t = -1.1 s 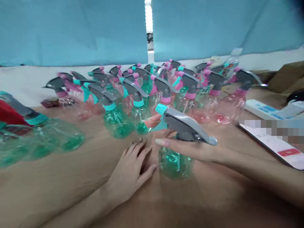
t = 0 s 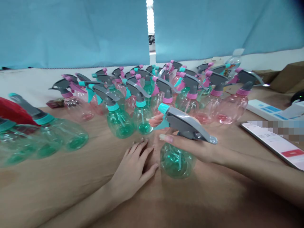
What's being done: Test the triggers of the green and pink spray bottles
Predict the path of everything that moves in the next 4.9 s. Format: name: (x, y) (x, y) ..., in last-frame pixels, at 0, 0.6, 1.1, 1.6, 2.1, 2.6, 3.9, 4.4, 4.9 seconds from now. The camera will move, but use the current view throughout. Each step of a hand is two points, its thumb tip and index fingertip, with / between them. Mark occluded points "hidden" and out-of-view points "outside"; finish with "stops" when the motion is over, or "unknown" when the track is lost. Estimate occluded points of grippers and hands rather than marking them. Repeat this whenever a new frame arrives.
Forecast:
right hand: (162, 138)/(159, 128) (161, 139)/(151, 127) (162, 135)/(167, 141) (162, 135)/(153, 123) (160, 137)/(159, 137) (161, 136)/(149, 115) (162, 133)/(170, 137) (159, 134)/(153, 118) (160, 135)/(151, 121)

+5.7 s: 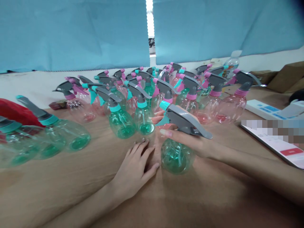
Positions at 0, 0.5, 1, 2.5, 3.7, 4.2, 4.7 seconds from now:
green spray bottle: (178, 149) (178, 149) (181, 152) (139, 150) (97, 129) (95, 125) (95, 125)
green spray bottle: (121, 118) (121, 118) (121, 118) (121, 118) (121, 118) (121, 118) (99, 137)
left hand: (157, 163)/(156, 147) (157, 164)/(156, 148) (157, 164)/(156, 147) (120, 179)/(123, 163) (81, 189)/(90, 180) (81, 188)/(90, 178) (90, 191)/(99, 181)
right hand: (162, 134)/(156, 127) (162, 133)/(155, 123) (166, 135)/(179, 134) (130, 162)/(139, 136) (91, 133)/(95, 117) (116, 124)/(124, 111) (106, 127)/(122, 114)

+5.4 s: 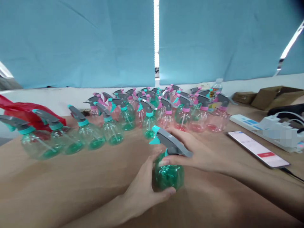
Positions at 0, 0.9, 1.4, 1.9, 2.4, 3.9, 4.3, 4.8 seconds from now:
green spray bottle: (169, 167) (185, 144) stops
left hand: (174, 190)/(164, 151) (162, 159)/(163, 145) stops
right hand: (161, 162)/(164, 144) (175, 129)/(185, 132) (175, 131)/(181, 132) (175, 132)/(175, 126) (174, 133)/(171, 125) (174, 132)/(173, 126) (174, 132)/(173, 127) (175, 130)/(186, 132)

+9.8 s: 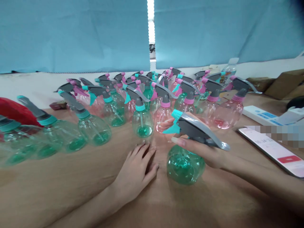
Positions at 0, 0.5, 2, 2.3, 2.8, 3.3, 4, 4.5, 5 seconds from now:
green spray bottle: (186, 158) (186, 159) (186, 159) (186, 159) (186, 158) (187, 159) (187, 164) (142, 180) (111, 154)
left hand: (156, 164)/(157, 149) (156, 164)/(157, 149) (155, 164)/(156, 148) (156, 164)/(156, 149) (156, 164)/(156, 148) (155, 163)/(156, 148) (167, 185)/(167, 161) (150, 195)/(141, 160) (111, 160)/(104, 143)
right hand: (171, 143)/(170, 126) (172, 142)/(169, 129) (172, 140)/(168, 130) (172, 141)/(169, 129) (172, 141)/(170, 128) (174, 140)/(183, 138) (173, 142)/(170, 132) (111, 164)/(116, 150) (104, 144)/(111, 130)

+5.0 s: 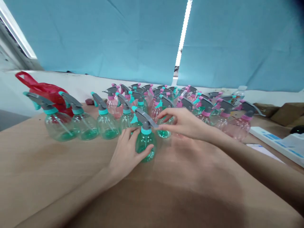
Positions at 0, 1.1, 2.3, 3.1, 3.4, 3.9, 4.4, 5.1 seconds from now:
green spray bottle: (145, 141) (147, 121) (150, 119) stops
green spray bottle: (165, 122) (165, 122) (207, 160) (208, 146) (205, 146) stops
left hand: (151, 143)/(145, 131) (151, 128)/(144, 114) (221, 184)/(208, 140) (182, 160)/(182, 146) (179, 156)/(178, 143) (179, 157)/(178, 145) stops
right hand: (157, 128)/(157, 121) (164, 108)/(171, 109) (207, 142)/(202, 131) (204, 126)/(212, 131) (202, 128)/(203, 126) (200, 127)/(195, 124) stops

